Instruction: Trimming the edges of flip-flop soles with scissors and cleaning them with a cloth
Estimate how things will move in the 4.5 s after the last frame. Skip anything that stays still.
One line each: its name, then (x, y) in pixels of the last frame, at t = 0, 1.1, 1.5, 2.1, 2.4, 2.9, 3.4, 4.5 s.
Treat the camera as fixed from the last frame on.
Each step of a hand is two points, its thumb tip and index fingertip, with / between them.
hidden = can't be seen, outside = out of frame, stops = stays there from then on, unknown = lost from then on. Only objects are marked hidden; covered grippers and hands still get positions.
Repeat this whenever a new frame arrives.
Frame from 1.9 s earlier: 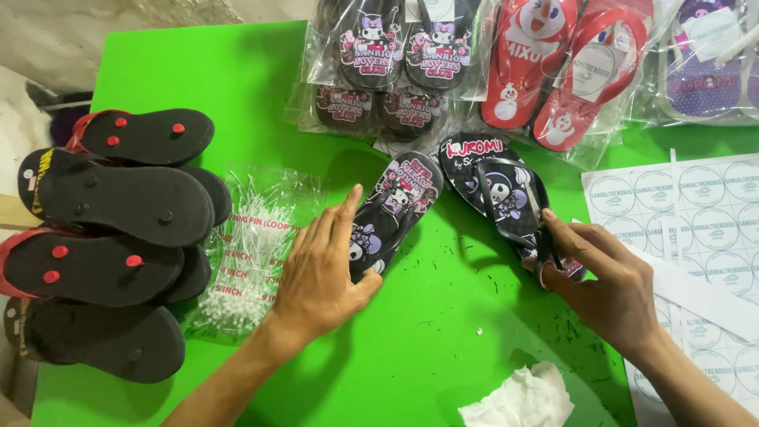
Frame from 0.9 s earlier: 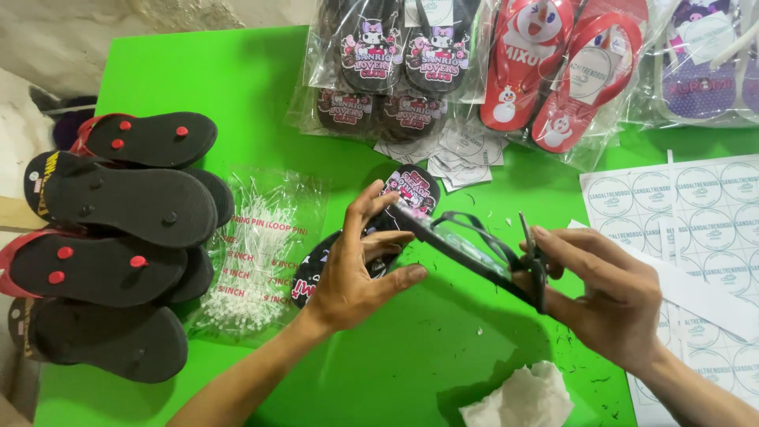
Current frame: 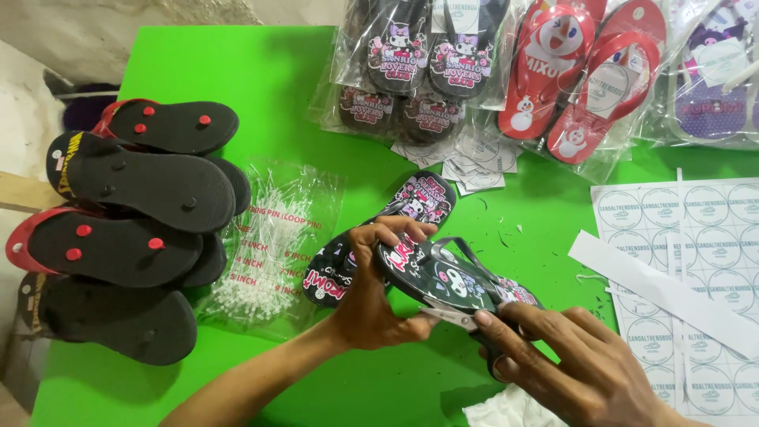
black Kuromi flip-flop: (453, 280) (452, 282) (449, 279) (447, 263) (448, 261) (438, 254) stops
black-handled scissors: (474, 325) (467, 322) (466, 326) (458, 322) (456, 323) (450, 327) stops
left hand: (426, 312)/(394, 248) (432, 315)/(396, 255) (435, 318)/(393, 259) (431, 317)/(386, 265) (434, 316)/(387, 271) (438, 322)/(392, 278) (447, 322)/(396, 285) (445, 322)/(397, 286)
right hand: (497, 355)/(488, 318) (493, 346)/(476, 318) (495, 354)/(479, 322) (482, 344)/(468, 316) (480, 347)/(468, 315) (475, 354)/(462, 323) (473, 355)/(460, 325) (469, 352)/(460, 326)

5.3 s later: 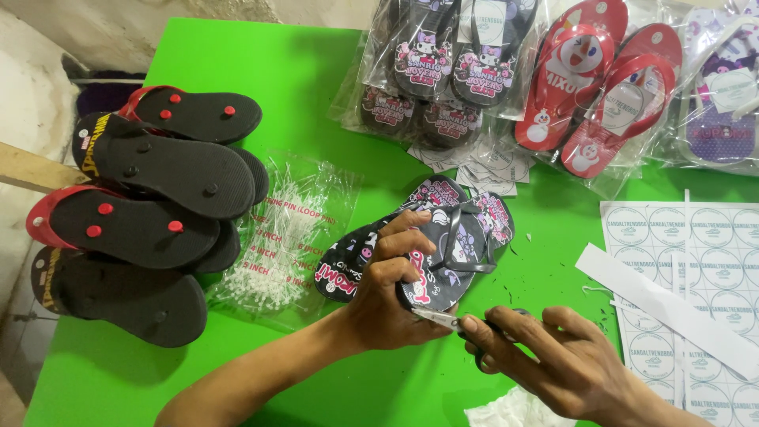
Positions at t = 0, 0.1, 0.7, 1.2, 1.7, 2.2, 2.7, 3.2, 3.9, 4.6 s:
black Kuromi flip-flop: (457, 249) (457, 249) (447, 235) (435, 231) (428, 223) (428, 221) (424, 220) stops
black-handled scissors: (461, 326) (460, 326) (536, 287) (513, 283) (514, 307) (512, 307) (502, 300) (495, 298) (485, 288) (483, 286)
left hand: (458, 318)/(413, 278) (457, 321)/(412, 278) (403, 270)/(370, 222) (407, 245)/(375, 179) (387, 239)/(375, 167) (390, 235)/(374, 166) (386, 235)/(371, 166) stops
right hand: (481, 349)/(473, 321) (479, 347)/(473, 321) (529, 299)/(546, 276) (524, 304)/(518, 272) (529, 330)/(526, 302) (531, 330)/(520, 302) (519, 323)/(509, 292) (511, 319)/(498, 290) (499, 309)/(489, 279) (492, 310)/(487, 279)

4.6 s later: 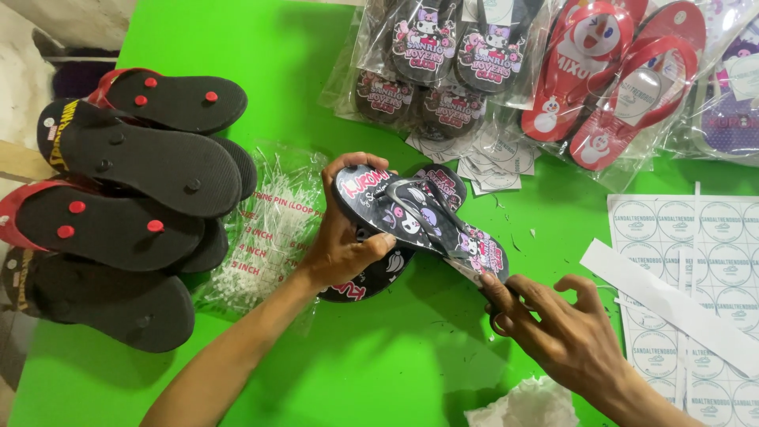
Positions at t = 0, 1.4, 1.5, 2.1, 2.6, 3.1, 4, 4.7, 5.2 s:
black-handled scissors: (485, 288) (478, 282) (478, 282) (477, 280) (476, 279) (475, 277) (472, 275) stops
right hand: (495, 312)/(491, 282) (489, 305)/(484, 278) (489, 307)/(484, 280) (492, 304)/(484, 278) (490, 300)/(481, 274) (489, 300)/(479, 274) (491, 292)/(480, 275) (483, 292)/(472, 271) (483, 292)/(472, 273)

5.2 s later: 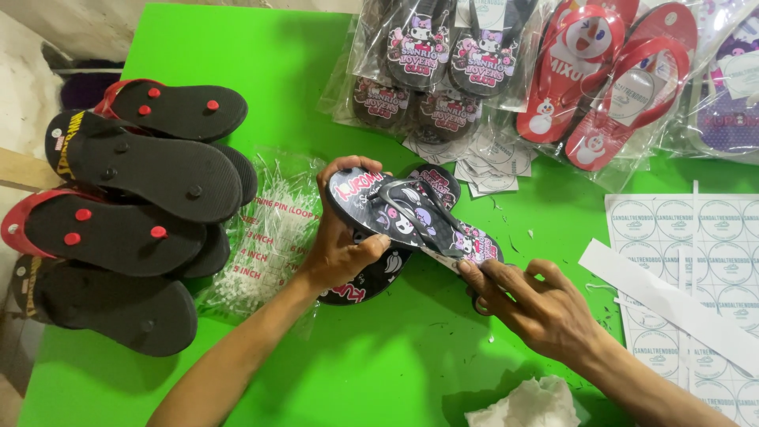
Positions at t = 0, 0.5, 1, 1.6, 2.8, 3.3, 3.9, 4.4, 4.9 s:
black Kuromi flip-flop: (414, 218) (415, 219) (414, 219) (415, 219) (419, 228) (428, 233) stops
black-handled scissors: (466, 274) (466, 274) (465, 273) (463, 272) (511, 278) (522, 283) (517, 282) stops
left hand: (378, 242)/(358, 170) (377, 242)/(358, 171) (377, 242)/(358, 171) (378, 243)/(359, 172) (363, 207)/(365, 161) (365, 220)/(360, 185) (410, 232)/(371, 168) stops
right hand: (480, 293)/(469, 273) (481, 293)/(470, 271) (480, 291)/(468, 269) (481, 290)/(469, 270) (525, 306)/(518, 269) (534, 307)/(528, 274) (539, 309)/(521, 276) (530, 310)/(517, 275) (529, 311)/(516, 275)

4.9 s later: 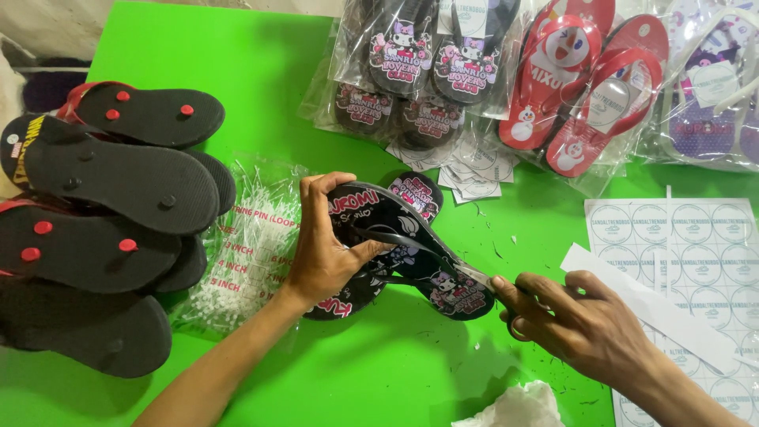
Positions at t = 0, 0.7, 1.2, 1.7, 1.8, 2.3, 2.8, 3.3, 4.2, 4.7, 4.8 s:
black-handled scissors: (496, 287) (494, 286) (489, 285) (488, 285) (488, 284) (482, 285) (479, 285) (471, 285) (479, 283) (488, 276) (491, 276)
right hand: (512, 318)/(499, 283) (507, 314)/(497, 280) (507, 317)/(493, 279) (503, 317)/(491, 279) (502, 317)/(490, 277) (495, 323)/(485, 278) (491, 326)/(481, 278) (482, 322)/(474, 278) (488, 319)/(478, 277) (496, 313)/(487, 270) (499, 312)/(493, 269)

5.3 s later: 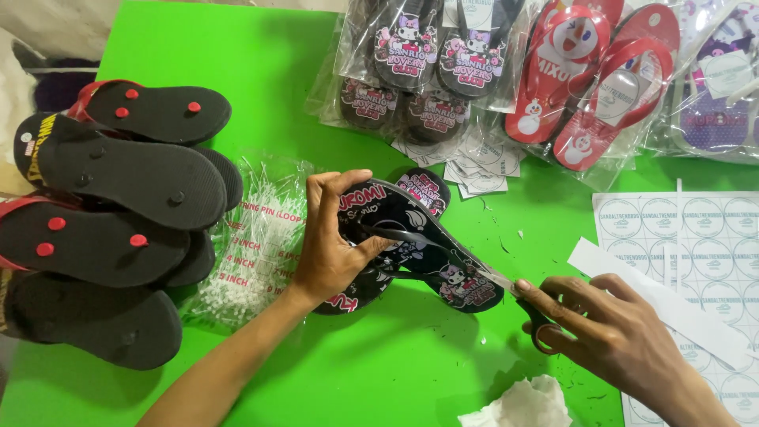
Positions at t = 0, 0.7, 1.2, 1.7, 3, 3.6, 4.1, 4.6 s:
black Kuromi flip-flop: (417, 243) (417, 244) (418, 242) (417, 242) (414, 250) (431, 287) (425, 296) (420, 305)
black-handled scissors: (517, 293) (513, 288) (509, 282) (493, 278) (488, 277) (479, 263) (467, 252) (466, 261)
left hand: (395, 237)/(364, 175) (397, 234)/(364, 174) (396, 232)/(365, 171) (398, 234)/(367, 172) (384, 245)/(363, 178) (415, 263)/(385, 205) (414, 269)/(382, 200) (416, 279)/(389, 201)
right hand: (532, 330)/(520, 287) (531, 318)/(515, 282) (527, 316)/(513, 276) (505, 310)/(493, 266) (505, 312)/(490, 268) (492, 300)/(481, 259) (490, 284)/(470, 248) (484, 297)/(470, 256)

